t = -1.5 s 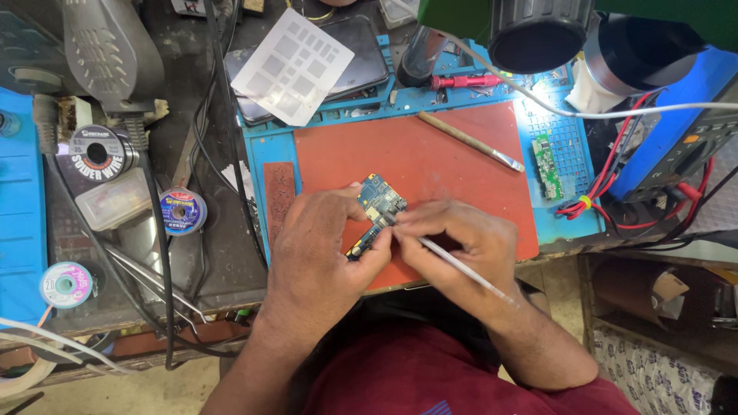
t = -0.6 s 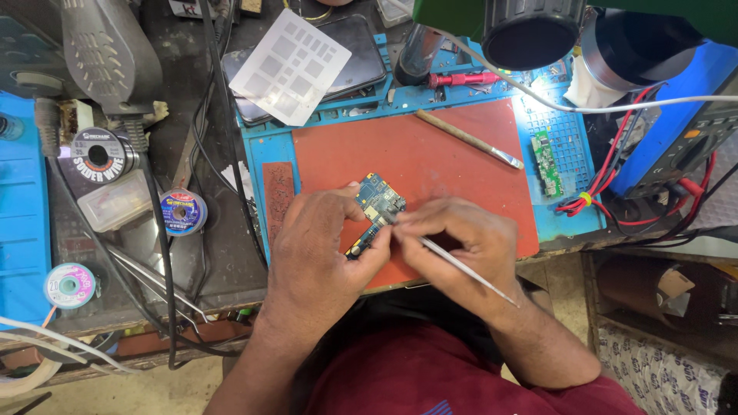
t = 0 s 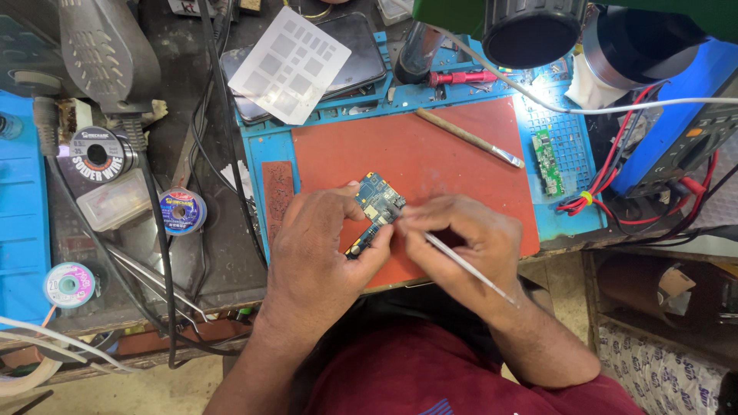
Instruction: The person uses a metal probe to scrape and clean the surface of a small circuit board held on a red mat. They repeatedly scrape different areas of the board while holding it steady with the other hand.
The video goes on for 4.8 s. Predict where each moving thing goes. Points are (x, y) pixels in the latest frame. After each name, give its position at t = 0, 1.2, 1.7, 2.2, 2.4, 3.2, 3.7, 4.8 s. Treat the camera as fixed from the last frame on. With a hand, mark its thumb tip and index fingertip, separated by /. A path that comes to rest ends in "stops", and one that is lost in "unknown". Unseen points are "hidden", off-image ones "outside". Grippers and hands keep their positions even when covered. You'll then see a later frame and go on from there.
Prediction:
long metal probe tweezers: (457, 258) (454, 263) (460, 259) (458, 262) (458, 262) (455, 264) (461, 244) hidden
smartphone with red and green screen: hidden hidden hidden hidden hidden hidden outside (342, 258)
white charging cable: (577, 111) (577, 111) (577, 111) (577, 111) (577, 111) (577, 111) (577, 111) (441, 125)
left hand: (382, 233)/(357, 211) (383, 233)/(359, 209) (384, 233)/(359, 211) (384, 234)/(358, 212) (384, 234)/(357, 213) (382, 232)/(357, 214) (449, 265)/(437, 242) (198, 320)/(260, 192)
right hand: (406, 229)/(411, 220) (402, 238)/(407, 229) (409, 231)/(412, 222) (411, 228)/(415, 219) (406, 236)/(411, 227) (406, 237)/(410, 227) (413, 221)/(416, 207) (432, 166)/(437, 154)

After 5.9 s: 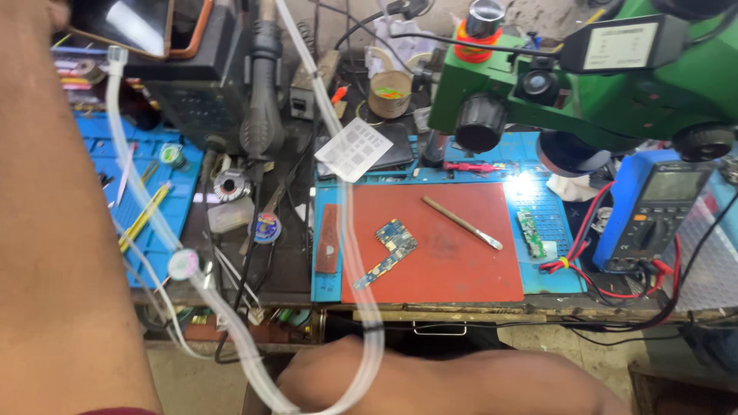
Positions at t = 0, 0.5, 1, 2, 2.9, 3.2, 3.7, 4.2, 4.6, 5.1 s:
blue L-shaped circuit board: (394, 244) (394, 244) (394, 244) (397, 252) (400, 254) (400, 254) (405, 255) (408, 255) (402, 243) (403, 250)
long metal probe tweezers: hidden hidden (483, 308) (462, 307) (459, 309) (451, 311) (497, 302) (512, 292) (497, 298) (473, 317)
smartphone with red and green screen: (119, 23) (151, 37) hidden hidden hidden hidden hidden hidden hidden hidden
white charging cable: (371, 334) (249, 329) (263, 323) stops
left hand: (357, 229)/(398, 195) (396, 277)/(405, 227) (276, 219)/(272, 172) (402, 280)/(381, 220) (402, 283)/(382, 237) (403, 283)/(383, 238) (394, 280)/(393, 232) (409, 283)/(412, 212) (410, 276)/(396, 203) (405, 282)/(397, 208)
right hand: (336, 396)/(313, 371) (333, 395)/(324, 379) (444, 299)/(453, 293) (422, 282)/(431, 274) (420, 280)/(424, 268) (419, 280)/(424, 268) (454, 282)/(461, 273) (467, 281)/(476, 266) (452, 285)/(462, 268) (429, 291)/(437, 279)

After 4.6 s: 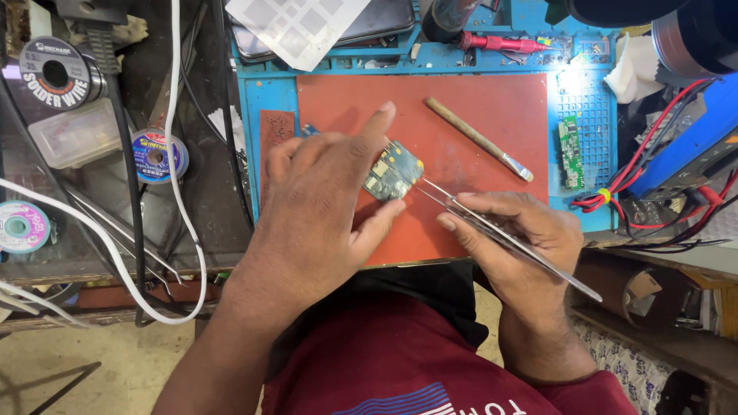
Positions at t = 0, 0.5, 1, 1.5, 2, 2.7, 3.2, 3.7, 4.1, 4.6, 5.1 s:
blue L-shaped circuit board: (390, 172) (394, 186) stops
long metal probe tweezers: (509, 240) (481, 269) (475, 272) (475, 274) (477, 265) (491, 258) (481, 261) (484, 261) (472, 262) (476, 265) (476, 267)
left hand: (399, 215)/(385, 112) (393, 226)/(389, 123) (392, 227)/(387, 127) unknown
right hand: (450, 220)/(465, 199) (422, 232)/(435, 218) (421, 232)/(432, 219) (423, 230)/(431, 219) (424, 232)/(432, 221) (419, 217)/(432, 207) (416, 217)/(431, 208) (415, 217)/(429, 209) stops

